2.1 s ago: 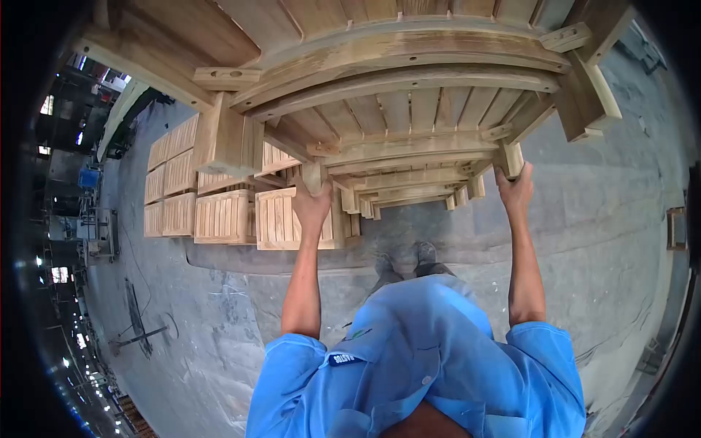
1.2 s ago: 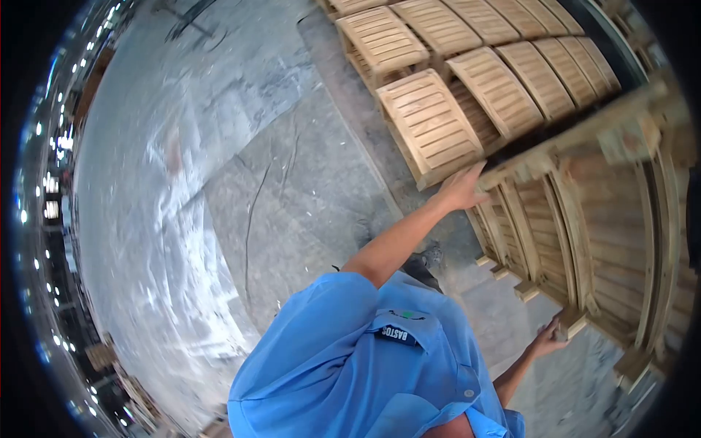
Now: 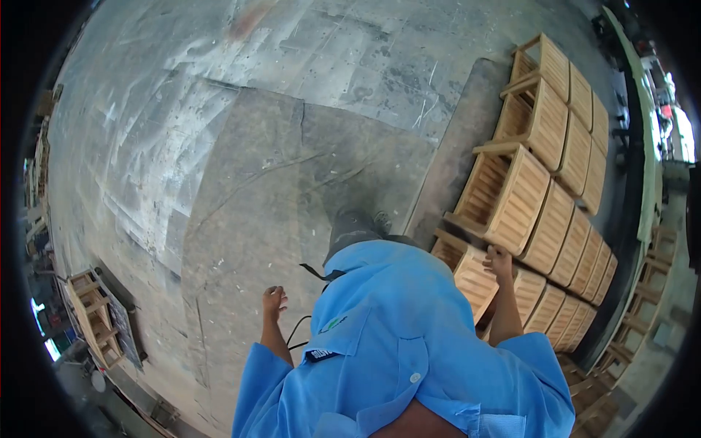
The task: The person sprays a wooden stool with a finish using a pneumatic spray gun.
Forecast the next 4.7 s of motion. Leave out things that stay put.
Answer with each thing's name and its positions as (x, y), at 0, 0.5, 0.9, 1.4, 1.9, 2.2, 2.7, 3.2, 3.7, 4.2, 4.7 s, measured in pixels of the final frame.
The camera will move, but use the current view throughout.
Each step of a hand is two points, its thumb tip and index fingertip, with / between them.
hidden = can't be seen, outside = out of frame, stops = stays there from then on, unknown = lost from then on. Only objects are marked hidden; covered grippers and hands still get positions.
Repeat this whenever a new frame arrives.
left hand: (280, 288)/(278, 287) (270, 185)/(263, 188) (352, 246)/(347, 255) (319, 203)/(320, 216) (353, 172)/(360, 185) (355, 57)/(370, 68) (374, 8)/(383, 14) outside (339, 8)/(342, 10) (260, 87)/(268, 91) (212, 254)/(222, 254)
right hand: (488, 246)/(491, 247) (498, 163)/(498, 162) (506, 70)/(507, 73) (424, 32)/(430, 36) (267, 10)/(272, 9) (216, 15)/(219, 15) (207, 14)/(207, 16) (201, 22)/(201, 24) (193, 37)/(193, 42) (155, 77)/(158, 75) (131, 140)/(135, 136)

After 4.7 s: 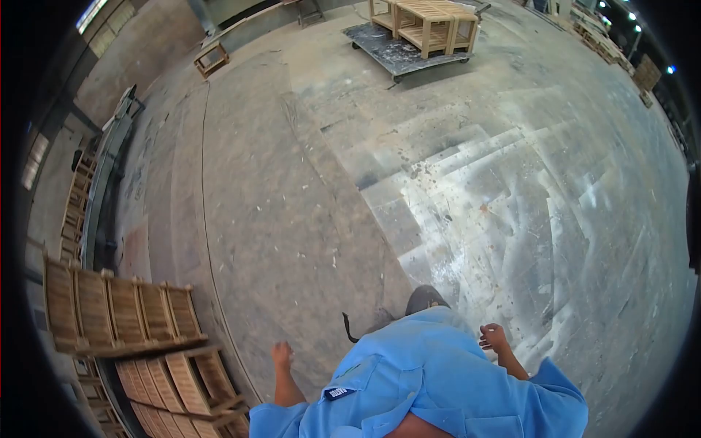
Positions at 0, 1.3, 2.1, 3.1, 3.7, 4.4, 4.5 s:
slatted wooden stool: (399, 15) (399, 15) (399, 15) (382, 19) (367, 17) outside outside
left hand: (285, 341)/(283, 341) (258, 74)/(253, 79) (264, 29)/(262, 31) (326, 6)/(325, 7) outside/(351, 5) outside outside
right hand: (480, 327)/(483, 328) (388, 98)/(389, 104) (360, 23)/(361, 27) (378, 8)/(377, 11) (383, 1)/(381, 6) outside outside

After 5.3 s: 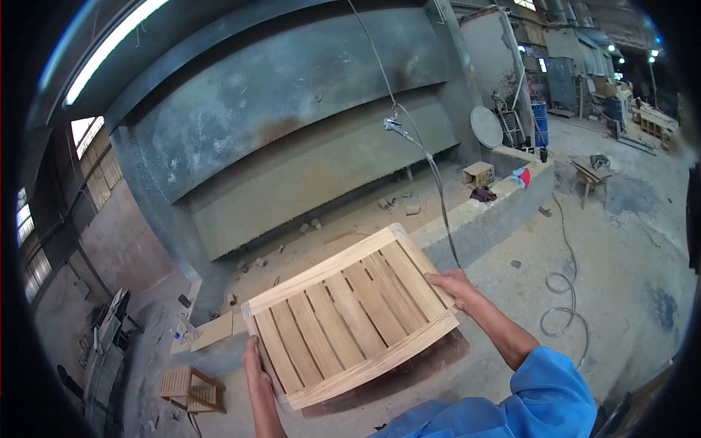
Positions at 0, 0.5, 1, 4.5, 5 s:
slatted wooden stool: (348, 318) (349, 258) (349, 260) hidden (360, 321)
metal pneumatic spray gun: (394, 127) (394, 127) (394, 123) hidden (368, 321)
left hand: (254, 339)/(261, 340) (271, 308)/(266, 325) (288, 312)/(279, 344) unknown
right hand: (428, 276)/(432, 282) (399, 243)/(406, 249) (400, 135)/(396, 121) unknown

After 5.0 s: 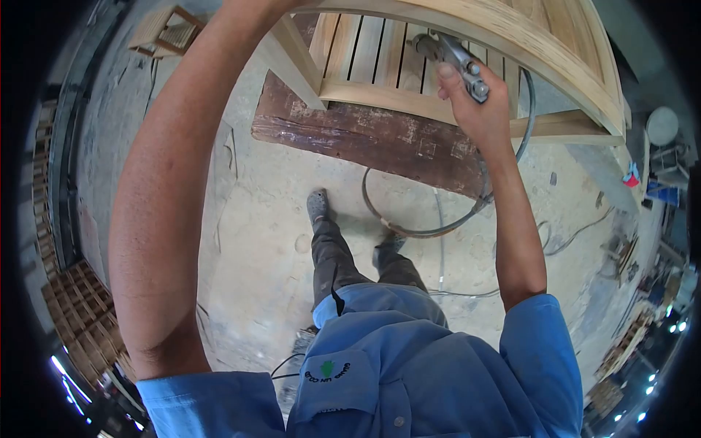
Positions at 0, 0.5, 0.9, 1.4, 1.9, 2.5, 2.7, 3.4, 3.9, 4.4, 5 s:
slatted wooden stool: (449, 49) (450, 95) (448, 135) (448, 128) (447, 122) (445, 111) (448, 112) (454, 101) (441, 89) (439, 95) (445, 85)
metal pneumatic spray gun: (455, 61) (433, 155) (408, 235) (416, 225) (420, 227) (438, 232) (485, 201) (459, 243) (502, 190) (503, 197) (502, 222)

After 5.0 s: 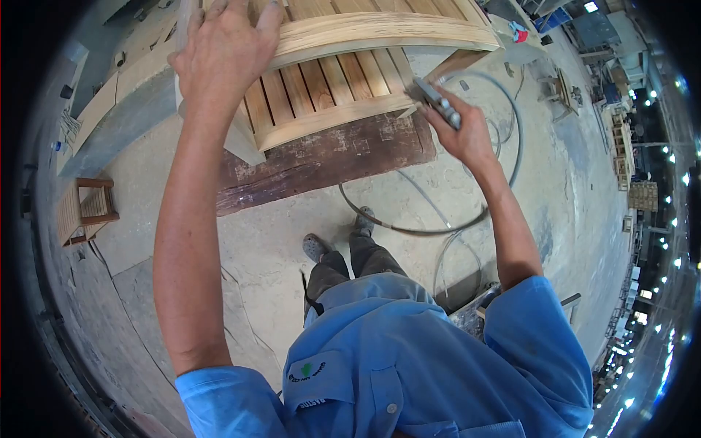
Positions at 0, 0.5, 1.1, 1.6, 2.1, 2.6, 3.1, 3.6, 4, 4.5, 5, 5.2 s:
slatted wooden stool: (334, 53) (328, 48) (334, 44) (352, 45) (349, 52) (329, 42) (329, 42) (329, 42) (329, 42) (342, 29) (315, 18) (298, 15)
metal pneumatic spray gun: (437, 102) (433, 121) (427, 127) (442, 118) (420, 155) (437, 268) (307, 272) (311, 374) (552, 270) (546, 212) (597, 64) outside
right hand: (425, 109)/(435, 89) (428, 127)/(437, 105) (415, 136)/(422, 116) (453, 122)/(427, 128) (423, 156)/(410, 164) (421, 299)/(446, 254) (306, 284)/(303, 256) (306, 382)/(317, 363) (545, 277)/(550, 255) (538, 222)/(550, 200) (589, 42)/(568, 54) outside

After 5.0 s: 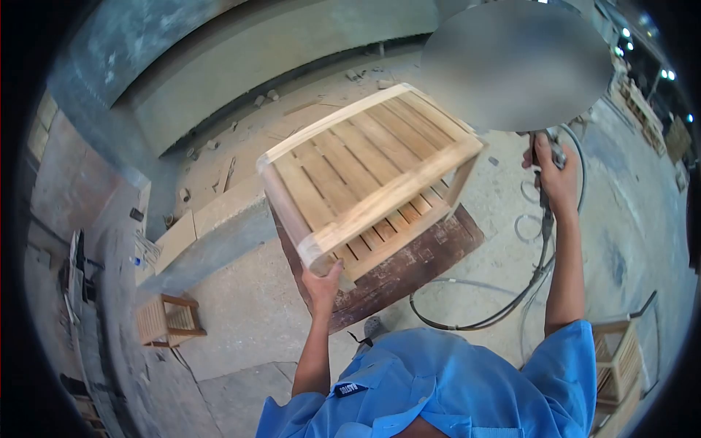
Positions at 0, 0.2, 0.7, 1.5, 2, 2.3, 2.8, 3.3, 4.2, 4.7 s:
slatted wooden stool: (367, 177) (355, 178) (364, 179) (375, 172) (371, 156) (360, 153) (351, 147) (351, 156) stops
metal pneumatic spray gun: (547, 145) (421, 105) (424, 85) (598, 239) (554, 242) (516, 277) (423, 290) (435, 254) (350, 167) (428, 150)
left hand: (339, 262)/(320, 252) (342, 260)/(320, 253) (340, 258)/(318, 252) (289, 185)/(278, 180) (282, 148)/(269, 152) (276, 144)/(264, 149) (281, 138)/(267, 145) (280, 150)/(265, 151) (280, 151)/(265, 149) (286, 153)/(271, 147)
right hand: (534, 135)/(528, 149) (415, 108)/(423, 125) (407, 78)/(419, 97) (603, 244)/(586, 241) (556, 240)/(541, 249) (518, 275)/(507, 279) (419, 300)/(426, 282) (426, 262)/(430, 244) (343, 175)/(351, 165) (418, 150)/(431, 145)

